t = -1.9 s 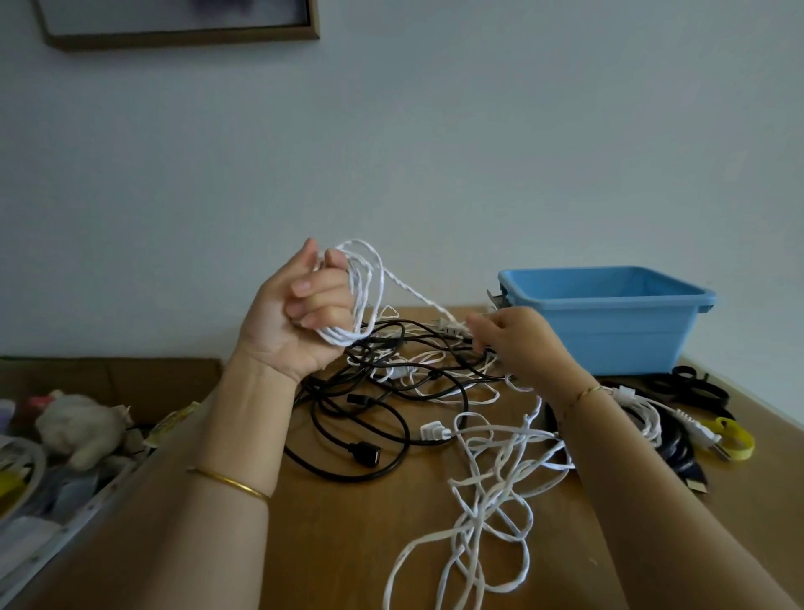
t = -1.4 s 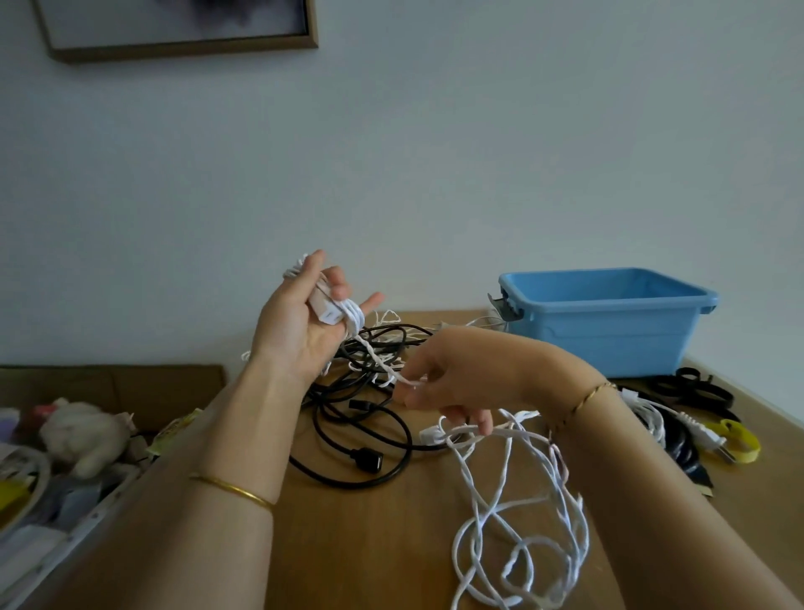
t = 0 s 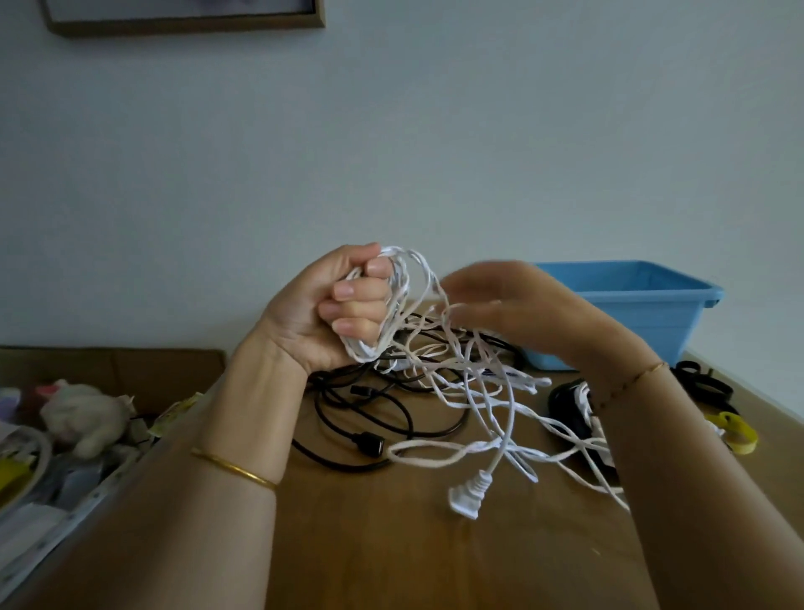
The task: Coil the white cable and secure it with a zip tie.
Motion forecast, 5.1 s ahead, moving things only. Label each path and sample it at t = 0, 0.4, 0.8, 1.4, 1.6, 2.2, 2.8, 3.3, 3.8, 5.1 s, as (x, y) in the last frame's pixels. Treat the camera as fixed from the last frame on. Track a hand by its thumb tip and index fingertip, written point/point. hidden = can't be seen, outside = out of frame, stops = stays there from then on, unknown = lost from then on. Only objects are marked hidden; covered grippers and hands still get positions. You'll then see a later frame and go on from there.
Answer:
white twisted extension cable: (397, 302) (421, 302) (441, 333) (407, 318) (404, 324) (423, 287) (421, 274) (451, 188) outside (433, 259)
left hand: (400, 263)/(398, 277) (414, 259)/(415, 276) (416, 267)/(417, 280) (418, 243)/(467, 280) (409, 250)/(468, 290) (404, 237)/(455, 244) (389, 221)/(442, 220) (399, 95)/(440, 89) outside (382, 175)/(447, 163)
right hand: (445, 314)/(429, 296) (416, 293)/(396, 292) (432, 279)/(433, 278) (452, 227)/(430, 283) (445, 228)/(432, 287) (436, 244)/(399, 298) (465, 271)/(439, 291) (519, 243)/(498, 271) (569, 358)/(573, 366) (476, 335)/(463, 363)

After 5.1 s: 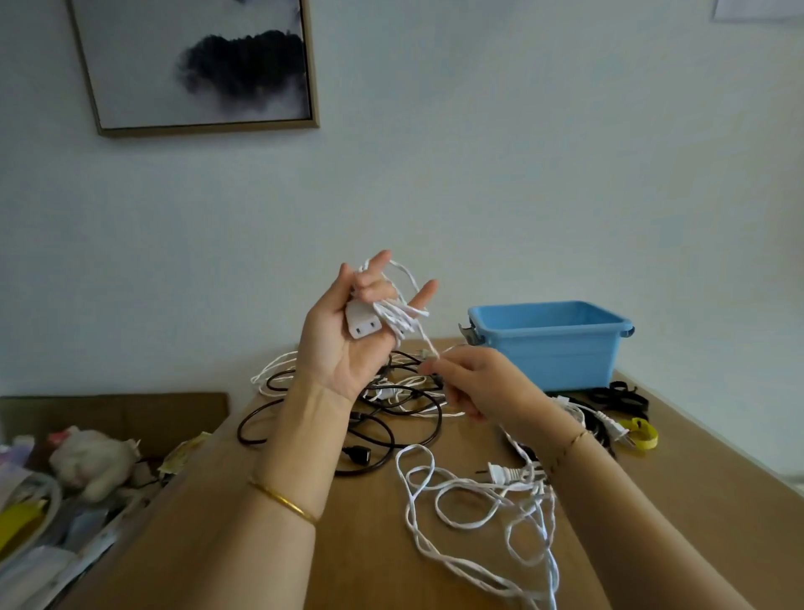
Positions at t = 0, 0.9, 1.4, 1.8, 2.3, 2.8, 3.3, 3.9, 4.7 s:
white twisted extension cable: (396, 312) (419, 342) (425, 366) (402, 365) (360, 174) (357, 113) (372, 102) (366, 82) (362, 97)
left hand: (360, 263)/(401, 253) (446, 349)/(422, 369) (441, 376)/(468, 393) (405, 316)/(442, 361) (376, 131)/(405, 169) (374, 48)/(407, 87) (393, 36)/(427, 71) (385, 12)/(420, 50) (387, 29)/(423, 73)
right hand: (428, 361)/(421, 382) (468, 360)/(460, 343) (475, 322)/(475, 324) (456, 349)/(459, 375) (415, 189)/(437, 193) (423, 101)/(423, 111) (441, 92)/(438, 101) (421, 93)/(440, 93) (434, 113)/(430, 110)

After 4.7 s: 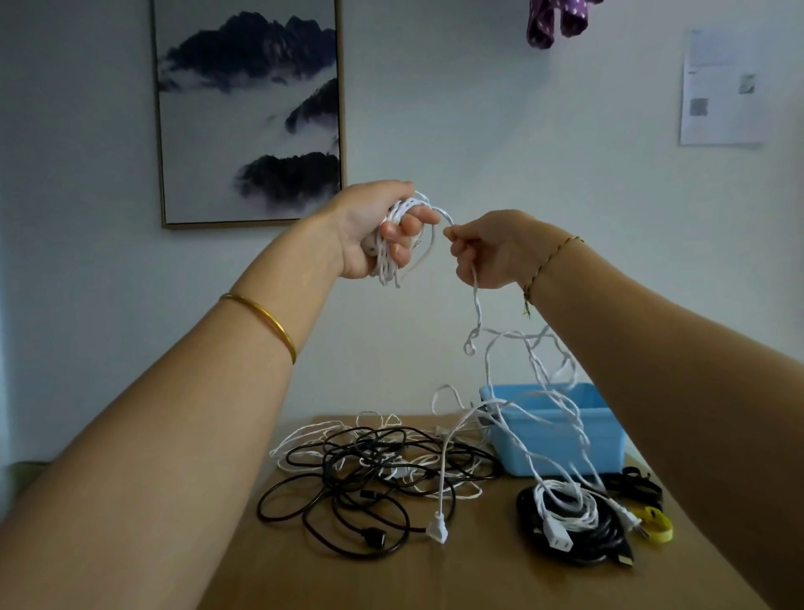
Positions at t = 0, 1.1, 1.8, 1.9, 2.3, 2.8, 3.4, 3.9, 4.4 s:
white twisted extension cable: (396, 233) (415, 241) (417, 237) (412, 252) (400, 327) (426, 401) (409, 393) (417, 391) (392, 396)
left hand: (417, 194)/(443, 224) (412, 194)/(441, 219) (388, 184)/(421, 193) (384, 195)/(420, 200) (381, 278)/(393, 286) (440, 404)/(434, 422) (427, 409)/(422, 418) (401, 351)/(422, 352) (393, 362)/(392, 360)
right hand: (450, 239)/(447, 240) (460, 232)/(449, 248) (456, 248)/(453, 271) (451, 258)/(443, 284) (431, 396)/(435, 401) (464, 426)/(455, 412) (476, 407)/(475, 392) (448, 433)/(440, 429) (445, 473)/(441, 476)

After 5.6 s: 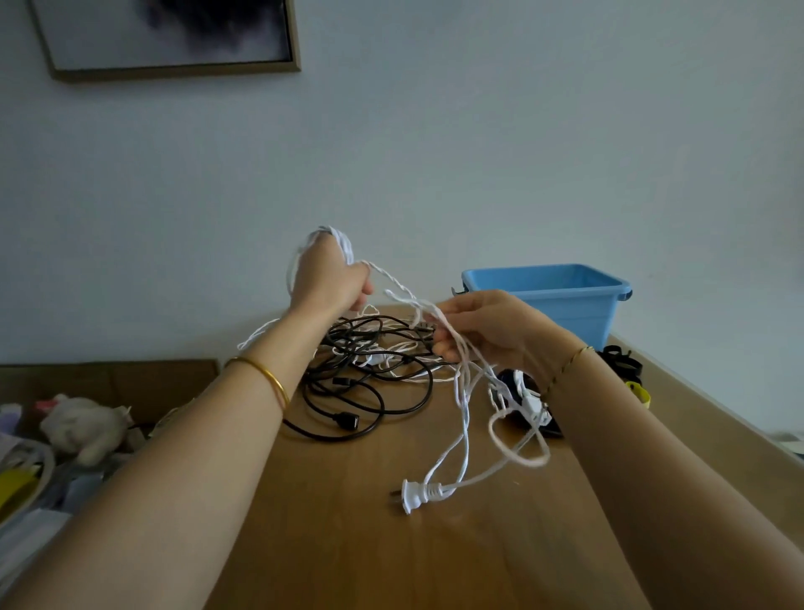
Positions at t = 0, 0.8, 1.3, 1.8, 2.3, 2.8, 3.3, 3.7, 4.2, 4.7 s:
white twisted extension cable: (342, 249) (318, 174) (378, 265) (385, 333) (383, 322) (342, 291) (351, 287) (389, 300) (386, 329) (355, 277)
left hand: (355, 265)/(356, 272) (332, 181)/(338, 187) (391, 288)/(388, 295) (418, 318)/(419, 324) (381, 300)/(391, 304) (331, 261)/(340, 245) (364, 278)/(375, 287) (427, 308)/(398, 335) (389, 305)/(383, 318) (328, 236)/(326, 249)
right hand: (435, 322)/(426, 326) (461, 357)/(460, 366) (454, 272)/(452, 265) (422, 307)/(418, 283) (445, 287)/(443, 299) (399, 320)/(407, 350) (404, 368)/(388, 362) (439, 319)/(425, 316) (458, 291)/(447, 289) (473, 332)/(464, 334)

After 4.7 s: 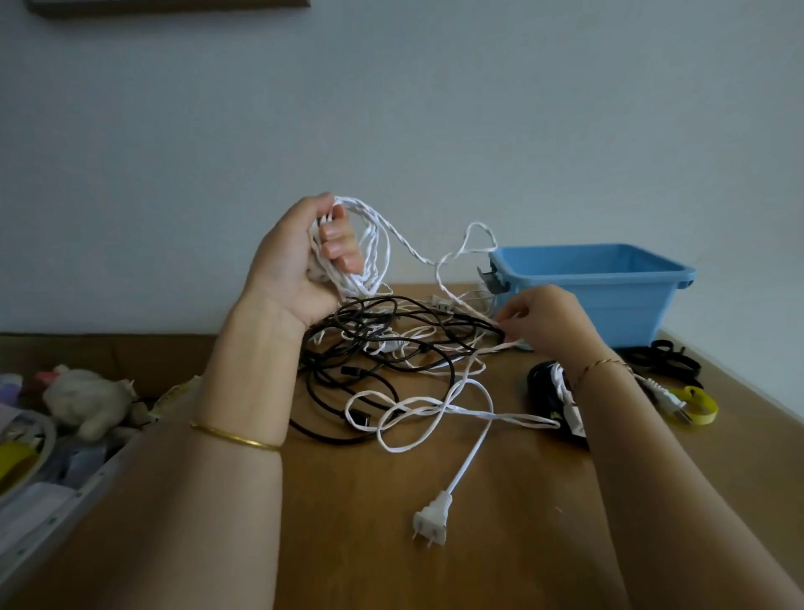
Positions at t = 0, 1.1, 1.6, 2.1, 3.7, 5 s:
white twisted extension cable: (369, 252) outside hidden outside (437, 136) (373, 288)
left hand: (338, 198)/(334, 214) outside unknown
right hand: (506, 321)/(496, 322) outside outside outside (560, 227)/(547, 222) (433, 352)/(430, 359)

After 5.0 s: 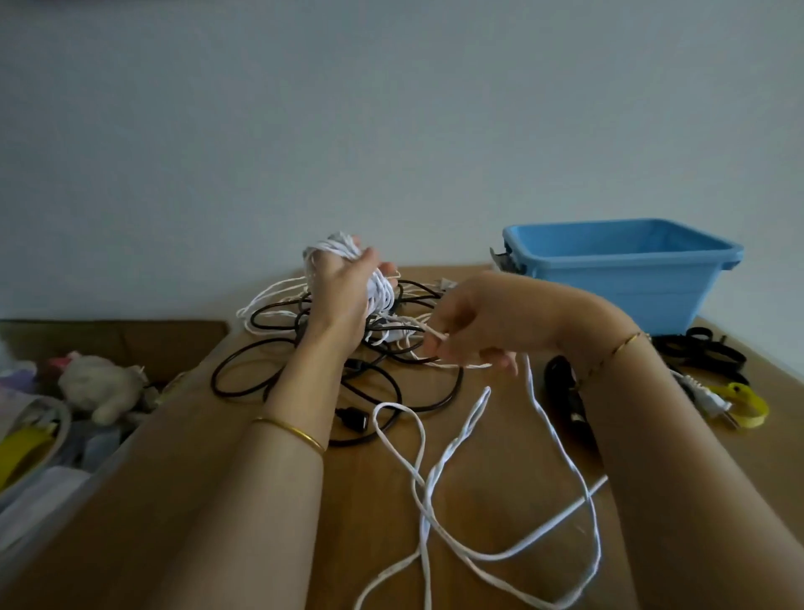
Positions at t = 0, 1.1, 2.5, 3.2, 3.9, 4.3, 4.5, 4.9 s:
white twisted extension cable: (371, 277) (367, 270) (377, 254) (414, 275) (364, 259) (367, 256) (351, 243) (364, 237)
left hand: (372, 254)/(370, 244) (348, 222)/(352, 241) (371, 215)/(373, 232) (440, 285)/(423, 309) (372, 237)/(368, 249) (373, 229)/(370, 242) (348, 212)/(343, 225) (372, 203)/(370, 215)
right hand: (437, 349)/(433, 357) (431, 369)/(427, 376) (461, 355)/(485, 373) (505, 207)/(459, 278) (483, 290)/(485, 329) (483, 280)/(483, 292) (538, 313)/(541, 322) (511, 312)/(508, 325)

